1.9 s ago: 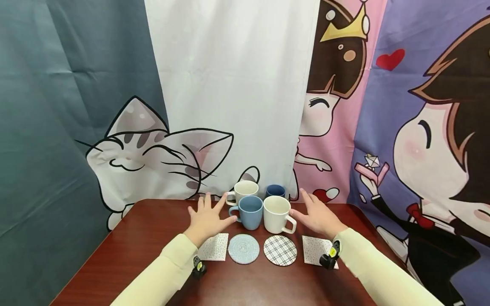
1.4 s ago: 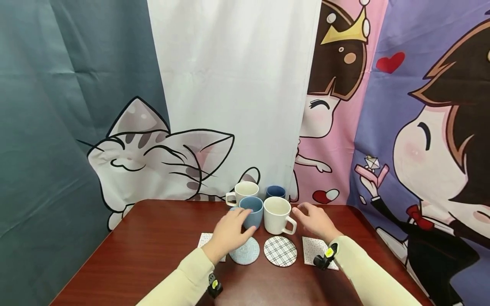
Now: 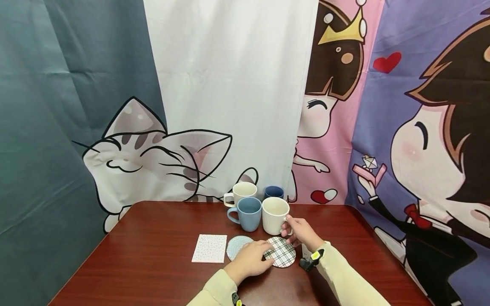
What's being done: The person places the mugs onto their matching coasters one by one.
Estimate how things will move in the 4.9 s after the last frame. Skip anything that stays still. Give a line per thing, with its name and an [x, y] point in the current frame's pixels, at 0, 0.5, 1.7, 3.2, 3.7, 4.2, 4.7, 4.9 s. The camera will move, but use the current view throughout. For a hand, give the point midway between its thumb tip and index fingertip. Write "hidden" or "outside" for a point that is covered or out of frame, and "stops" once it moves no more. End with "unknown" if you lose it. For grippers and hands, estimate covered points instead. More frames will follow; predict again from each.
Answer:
large white ribbed mug: [276, 216] [276, 216] [278, 215] [281, 217] [291, 217] [304, 220] [312, 224] [315, 226]
right hand: [284, 224] [282, 225] [279, 224] [281, 225] [294, 227] [307, 230] [315, 236] [318, 237]

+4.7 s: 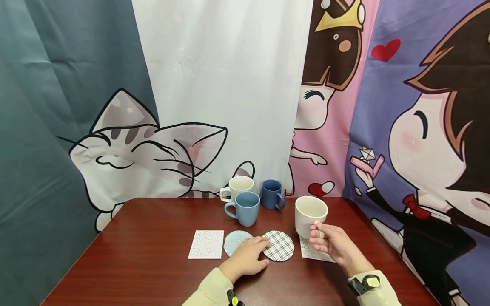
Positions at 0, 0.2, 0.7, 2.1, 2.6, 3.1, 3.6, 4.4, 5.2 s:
large white ribbed mug: [311, 217] [314, 219] [319, 224] [320, 227] stops
left hand: [270, 256] [270, 256] [269, 256] [298, 246] [309, 263] stops
right hand: [314, 229] [317, 230] [322, 235] [332, 243] [326, 249] [327, 248] [333, 250] [323, 256] [323, 258]

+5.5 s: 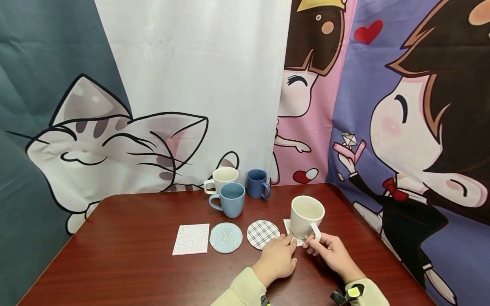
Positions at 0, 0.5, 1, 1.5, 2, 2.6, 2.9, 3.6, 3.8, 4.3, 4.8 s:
right hand: [308, 245] [318, 237] [317, 238] [317, 238] [316, 238] [316, 239] [316, 238] [315, 237] [315, 237] [315, 237] [320, 233]

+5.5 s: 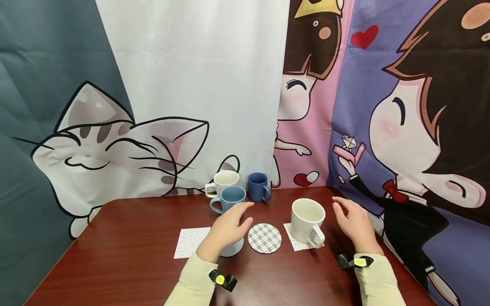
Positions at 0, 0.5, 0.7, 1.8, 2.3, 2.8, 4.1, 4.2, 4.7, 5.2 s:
left hand: [252, 212] [228, 204] [225, 203] [230, 212] [230, 214] [236, 220] [250, 246] [249, 246] [248, 250] [248, 251]
right hand: [335, 202] [315, 192] [301, 192] [269, 196] [269, 197] [266, 191] [265, 188] [266, 189] [264, 192] [262, 194]

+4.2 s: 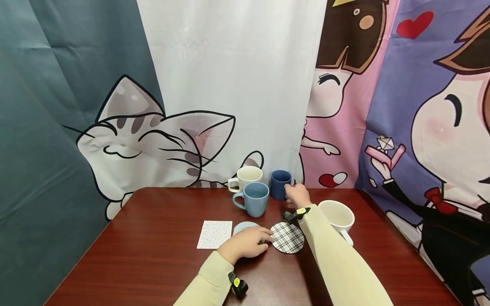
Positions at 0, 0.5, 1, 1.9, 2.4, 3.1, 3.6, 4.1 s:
right hand: [290, 188] [287, 191] [286, 192] [283, 191] [283, 190] [283, 191] [284, 193] [284, 198]

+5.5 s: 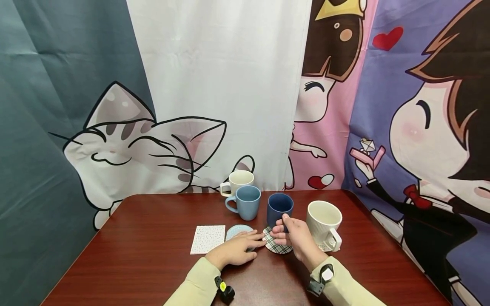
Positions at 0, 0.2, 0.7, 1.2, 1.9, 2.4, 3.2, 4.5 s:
dark blue mug: [279, 210] [281, 212] [281, 216] [280, 220] stops
right hand: [280, 220] [280, 223] [281, 227] [280, 230] [280, 230] [284, 232] [290, 235] [290, 233]

